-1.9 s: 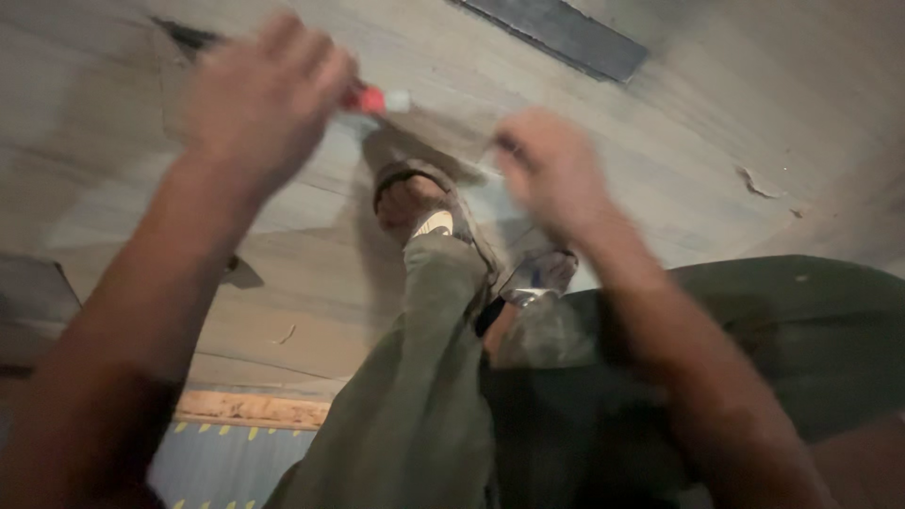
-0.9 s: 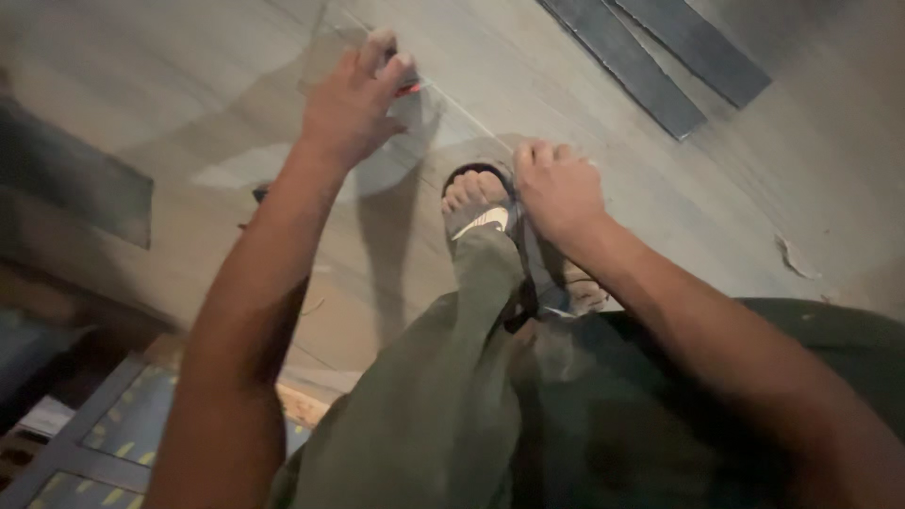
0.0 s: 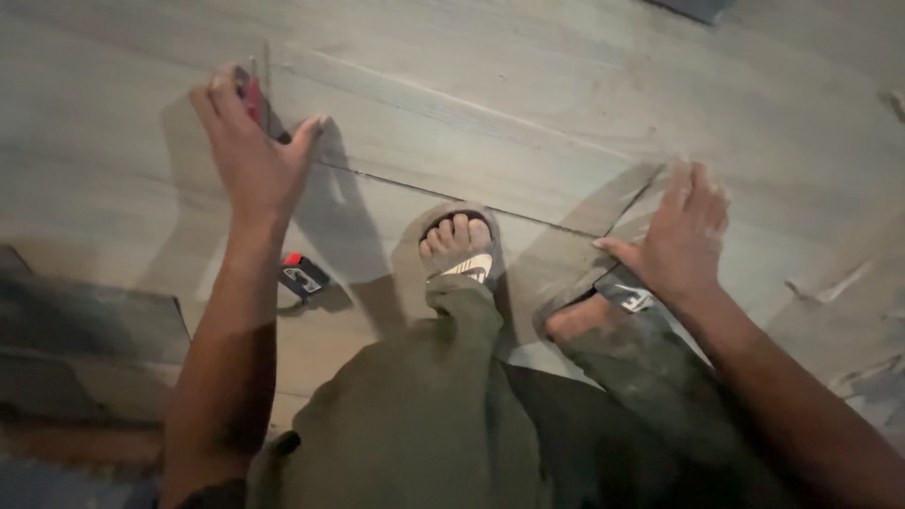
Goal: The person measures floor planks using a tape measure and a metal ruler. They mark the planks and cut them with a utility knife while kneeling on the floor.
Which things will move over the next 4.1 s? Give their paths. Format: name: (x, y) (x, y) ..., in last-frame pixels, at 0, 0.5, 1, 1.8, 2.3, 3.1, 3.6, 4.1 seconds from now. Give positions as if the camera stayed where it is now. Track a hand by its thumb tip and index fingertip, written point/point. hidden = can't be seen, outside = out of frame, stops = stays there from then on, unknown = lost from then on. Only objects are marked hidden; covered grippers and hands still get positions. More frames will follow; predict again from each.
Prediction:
red utility knife: (253, 96) (256, 104) (256, 123) (252, 127) (280, 125) (316, 85) (269, 81) (278, 81)
light wood-grain plank: (452, 148) (475, 142) (494, 149) (500, 146) (521, 137) (503, 124) (509, 118) (519, 116)
long dark grey strip: hidden (462, 106) (462, 106) (462, 106) (462, 106) (499, 94) (524, 68) (524, 68)
left hand: (319, 121)/(234, 69) (330, 127)/(265, 98) (323, 146)/(268, 121) (322, 155)/(267, 126) (331, 159)/(259, 68) (347, 149)/(313, 43) (310, 111)/(270, 60) (312, 113)/(276, 61)
right hand: (599, 243)/(678, 158) (604, 237)/(662, 158) (600, 241)/(647, 161) (609, 223)/(653, 155) (624, 167)/(647, 127) (623, 170)/(645, 121) (644, 162)/(668, 139) (648, 155)/(662, 143)

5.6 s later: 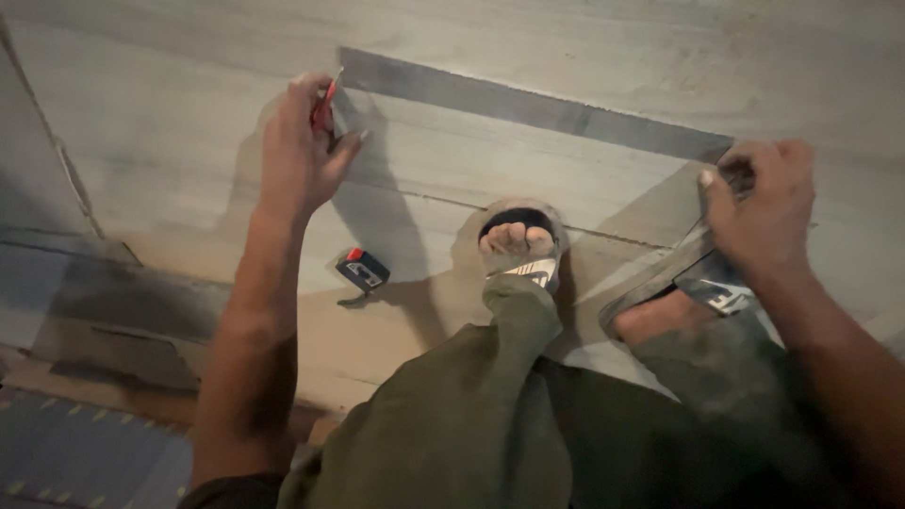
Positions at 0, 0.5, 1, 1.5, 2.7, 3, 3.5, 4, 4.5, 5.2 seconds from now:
red utility knife: (327, 99) (327, 99) (328, 115) (337, 96) (359, 105) (392, 128) (367, 141) (378, 142) (367, 121) (364, 77)
light wood-grain plank: (516, 167) (516, 163) (521, 162) (526, 169) (519, 165) (512, 166) (452, 181) (469, 181) (433, 141) (433, 141)
left hand: (361, 135)/(329, 85) (356, 127)/(329, 79) (355, 137)/(334, 59) (362, 137)/(352, 56) (364, 128)/(355, 98) (374, 135)/(371, 99) (407, 156)/(331, 120) (410, 159)/(353, 145) (393, 147)/(332, 128) (376, 122)/(301, 114)
right hand: (713, 181)/(730, 174) (706, 181)/(719, 171) (706, 177)/(720, 167) (703, 175)/(721, 168) (709, 169)/(730, 159) (705, 163)/(726, 153) (650, 170)/(695, 164) (619, 179)/(664, 152) (608, 154)/(659, 127) (374, 97)/(375, 84)

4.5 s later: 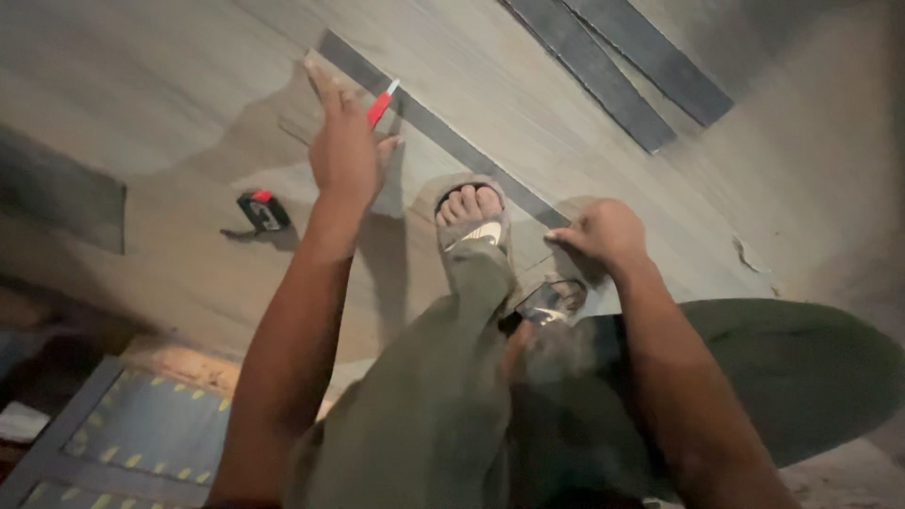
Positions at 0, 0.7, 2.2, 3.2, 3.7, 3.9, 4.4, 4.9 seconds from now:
red utility knife: (380, 106) (415, 78) (445, 128) (431, 110) (520, 207) (530, 198) (477, 166) (522, 222)
left hand: (392, 143)/(340, 90) (395, 117)/(317, 58) (413, 136)/(345, 55) (428, 133)/(374, 68) (428, 137)/(373, 69) (430, 137)/(370, 70) (469, 180)/(463, 182) (492, 225)/(493, 214)
right hand: (549, 240)/(585, 238) (418, 104)/(421, 90) (459, 143)/(470, 136) (448, 129)/(458, 124) (533, 226)/(538, 220) (536, 221)/(548, 217) (509, 257)/(517, 274) (533, 232)/(522, 265)

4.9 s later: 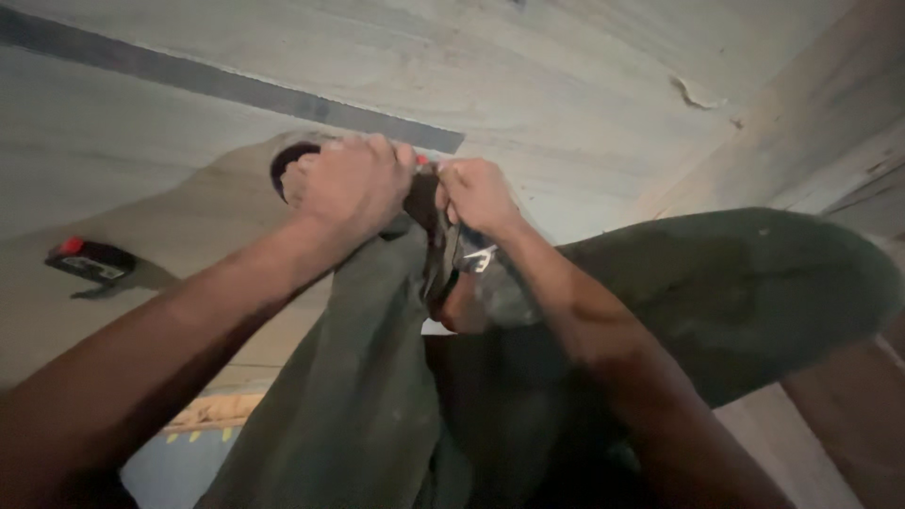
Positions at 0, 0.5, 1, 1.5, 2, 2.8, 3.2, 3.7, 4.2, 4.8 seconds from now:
red utility knife: (420, 160) (431, 153) (434, 153) (370, 139) (217, 129) (256, 130) (168, 84) (103, 108) (105, 84) (106, 63)
long dark grey strip: (233, 86) (233, 86) (233, 86) (233, 86) (232, 99) (307, 143) (334, 71) outside stops
left hand: (386, 175)/(383, 161) (400, 158)/(389, 145) (396, 160)/(393, 143) (323, 165)/(321, 144) (184, 132)/(181, 74) (205, 127)/(189, 136) (98, 100)/(103, 93) (149, 122)/(46, 65) (130, 122)/outside (168, 131)/(14, 53)
right hand: (440, 163)/(442, 202) (440, 162)/(445, 194) (438, 160)/(444, 192) (435, 160)/(451, 195) (412, 179)/(420, 125) (401, 175)/(392, 162) (422, 105)/(423, 86) (154, 146)/(118, 105) (79, 57)/(66, 25) (163, 97)/(151, 67)

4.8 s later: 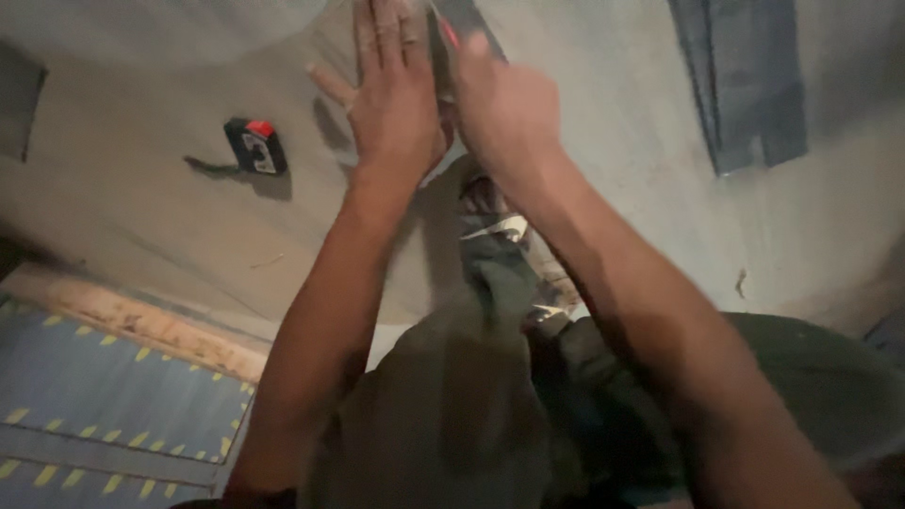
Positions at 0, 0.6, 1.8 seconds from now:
red utility knife: (448, 34) (579, 208) (601, 257)
left hand: (444, 103)/outside (497, 145)/(466, 90) (575, 250)/(576, 239)
right hand: (470, 80)/(479, 55) (576, 244)/(586, 218) (551, 281)/(562, 283)

